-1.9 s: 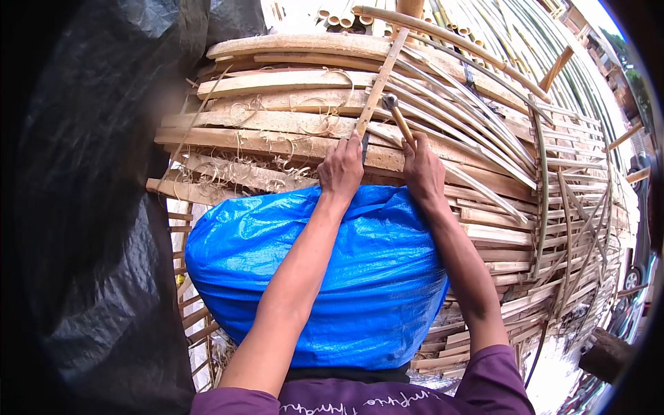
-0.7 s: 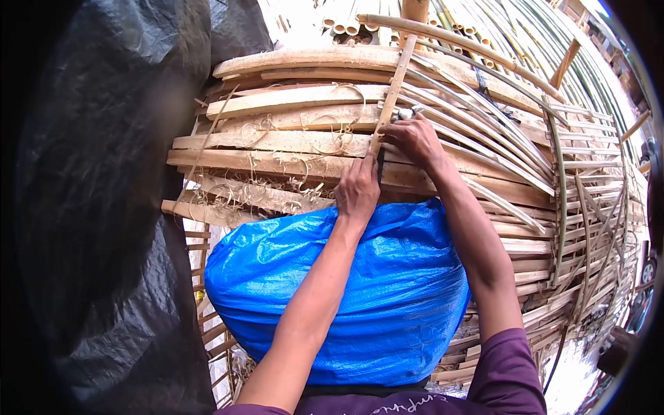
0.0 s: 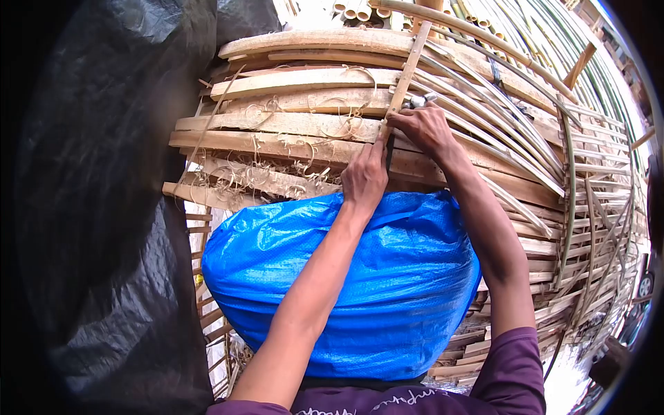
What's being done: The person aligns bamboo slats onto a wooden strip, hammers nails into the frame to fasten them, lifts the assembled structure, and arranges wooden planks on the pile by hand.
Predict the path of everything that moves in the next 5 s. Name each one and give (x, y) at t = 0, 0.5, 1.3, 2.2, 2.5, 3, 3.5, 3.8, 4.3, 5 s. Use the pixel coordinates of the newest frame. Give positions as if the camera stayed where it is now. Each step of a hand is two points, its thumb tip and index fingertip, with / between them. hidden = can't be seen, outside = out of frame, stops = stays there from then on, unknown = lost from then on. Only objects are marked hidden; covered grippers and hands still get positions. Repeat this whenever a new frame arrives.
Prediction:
ball-peen hammer with wooden handle: (440, 136) (440, 136) (437, 131) (408, 161) (416, 160) (411, 159) (414, 160) (410, 160) (401, 160) (403, 161)
frame of bamboo slats nailed to a wooden strip: (462, 112) (464, 113) (471, 117) (472, 115) (473, 116) (471, 118) (472, 119) (470, 119) (471, 121) (468, 125)
left hand: (383, 153)/(380, 136) (383, 153)/(381, 142) (385, 166)/(365, 142) (370, 169)/(364, 182) (368, 165)/(365, 179) (369, 163)/(366, 174) (371, 167)/(367, 176) stops
right hand: (397, 123)/(393, 120) (394, 125)/(395, 121) (445, 153)/(451, 146) (402, 176)/(406, 172) (408, 171)/(411, 169) (408, 165)/(410, 164) (409, 168)/(411, 164) (407, 172)/(409, 168) (396, 173)/(402, 173) (399, 175)/(405, 171)

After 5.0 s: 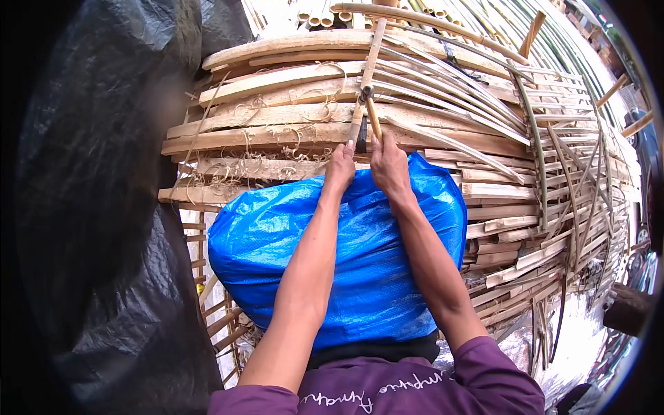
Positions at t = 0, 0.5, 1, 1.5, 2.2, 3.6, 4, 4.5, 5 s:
ball-peen hammer with wooden handle: (377, 129) (381, 118) (374, 130) (377, 115) (374, 118) (386, 113) (386, 102) (387, 86) (390, 93)
right hand: (375, 139)/(380, 137) (378, 130)/(381, 130) (374, 137)/(378, 137) (373, 127)/(377, 126) (370, 128)/(374, 130) (380, 129)/(384, 131) (382, 118)/(387, 123) (383, 102)/(388, 109) (388, 108)/(394, 115)

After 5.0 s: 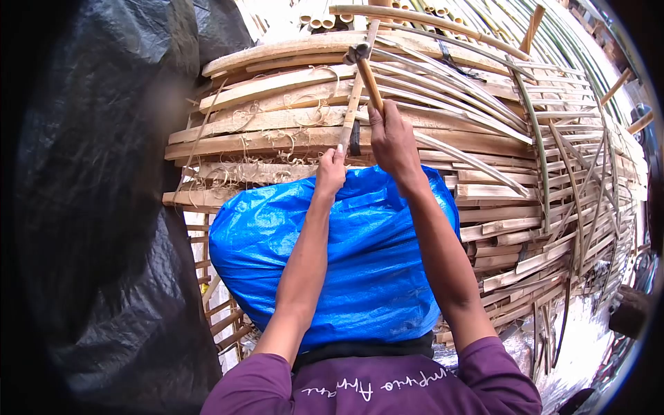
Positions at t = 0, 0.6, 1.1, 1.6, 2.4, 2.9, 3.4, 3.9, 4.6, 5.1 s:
ball-peen hammer with wooden handle: (375, 95) (482, 92) (428, 89) (396, 99) (384, 114) (343, 102) (346, 134) (348, 120) (346, 109) (343, 121)
right hand: (373, 111)/(380, 118) (473, 108)/(471, 109) (430, 105)/(436, 103) (405, 116)/(418, 121) (392, 128)/(405, 133) (348, 118)/(358, 119) (351, 150)/(365, 151) (354, 136)/(367, 137) (353, 114)/(364, 114) (349, 135)/(362, 135)

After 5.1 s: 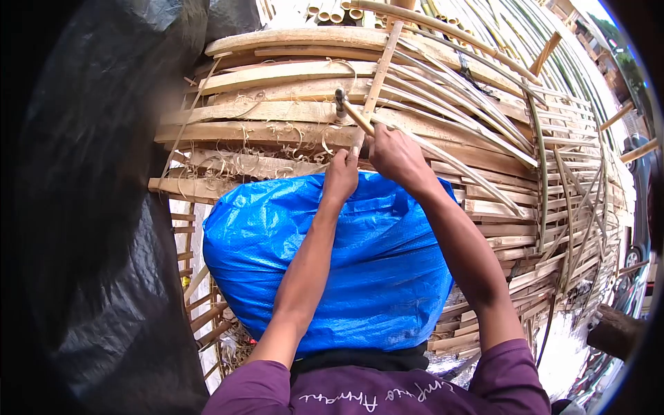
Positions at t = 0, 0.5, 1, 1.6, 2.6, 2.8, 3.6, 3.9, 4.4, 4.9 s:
ball-peen hammer with wooden handle: (363, 122) (360, 124) (398, 110) (444, 26) (409, 106) (418, 119) (459, 133) (470, 157) (481, 163) (489, 179)
frame of bamboo slats nailed to a wooden strip: (436, 104) (434, 105) (438, 102) (433, 103) (434, 97) (435, 95) (433, 97) (445, 98) (460, 109) (508, 78)
left hand: (354, 150)/(352, 163) (353, 148)/(351, 164) (356, 152)/(351, 165) (355, 149)/(349, 165) (356, 152)/(350, 166) (355, 151)/(349, 165) (363, 154)/(354, 164) (368, 143)/(361, 156) (359, 138)/(357, 154) (423, 60)/(417, 78)
right hand: (368, 138)/(380, 140) (363, 137)/(377, 137) (396, 125)/(388, 110) outside (416, 82)/(415, 100) (434, 92)/(429, 109) (473, 105)/(468, 123) (492, 138)/(484, 158) (492, 140)/(485, 158) (495, 155)/(481, 171)

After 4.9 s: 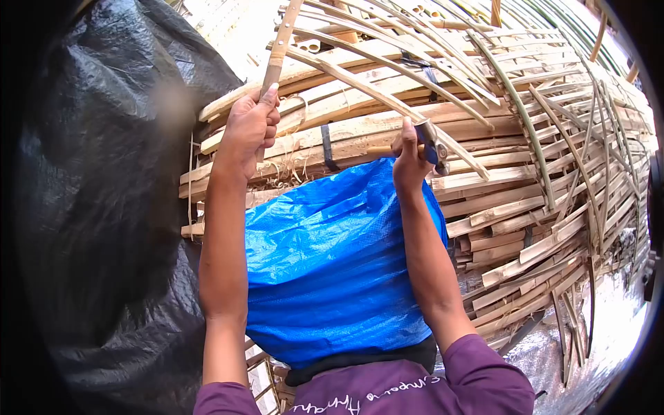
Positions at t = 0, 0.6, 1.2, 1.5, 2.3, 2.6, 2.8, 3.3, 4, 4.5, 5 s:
ball-peen hammer with wooden handle: (411, 149) (426, 148) (442, 148) (451, 150) (456, 151) (454, 149) (453, 149) (450, 148) (452, 150) (450, 149) (454, 156)
frame of bamboo slats nailed to a wooden strip: (373, 47) outside (399, 85) (399, 83) (401, 79) (402, 77) (400, 76) (401, 76) (404, 79) (403, 79) (396, 74)
left hand: (276, 87)/(277, 102) (259, 52)/(251, 59) (351, 168)/(347, 158) (332, 164)/(312, 169) (353, 111)/(351, 116) (351, 108)/(348, 111) (351, 104)/(350, 107) (367, 99)/(363, 98) (368, 112)/(367, 115) (372, 114)/(372, 117) (367, 173)/(357, 175)
right hand: (407, 124)/(398, 146) (431, 120)/(423, 146) (456, 123)/(445, 147) (468, 125)/(457, 149) (475, 129)/(465, 152) (472, 128)/(463, 153) (470, 126)/(462, 150) (468, 125)/(461, 147) (469, 129)/(462, 148) (469, 128)/(461, 149) (484, 140)/(474, 154)

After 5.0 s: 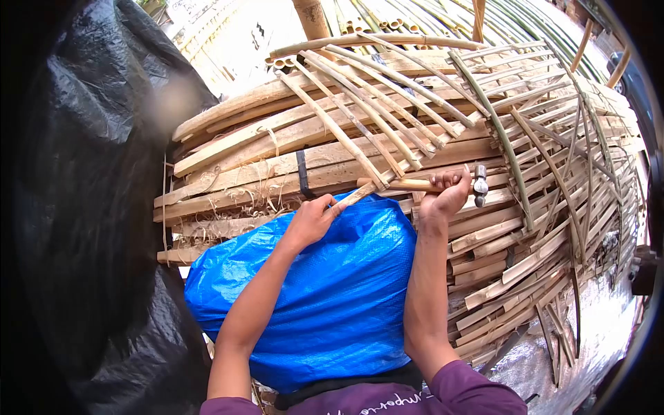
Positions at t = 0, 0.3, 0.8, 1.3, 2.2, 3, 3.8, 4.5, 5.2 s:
ball-peen hammer with wooden handle: (436, 186) (460, 217) (477, 262) (431, 311) (427, 312) (429, 311) stops
frame of bamboo slats nailed to a wooden strip: (380, 106) (373, 102) (363, 108) (351, 118) outside outside (235, 2) outside outside
left hand: (346, 206)/(336, 207) (341, 195)/(322, 198) (341, 208)/(320, 208) (316, 222)/(295, 221) (151, 105)/(167, 133) (98, 14)/(91, 54) unknown
right hand: (467, 169)/(457, 184) (506, 217)/(490, 219) (488, 226)/(488, 232) (425, 286)/(429, 286) (420, 288)/(425, 288) (421, 286)/(425, 286) stops

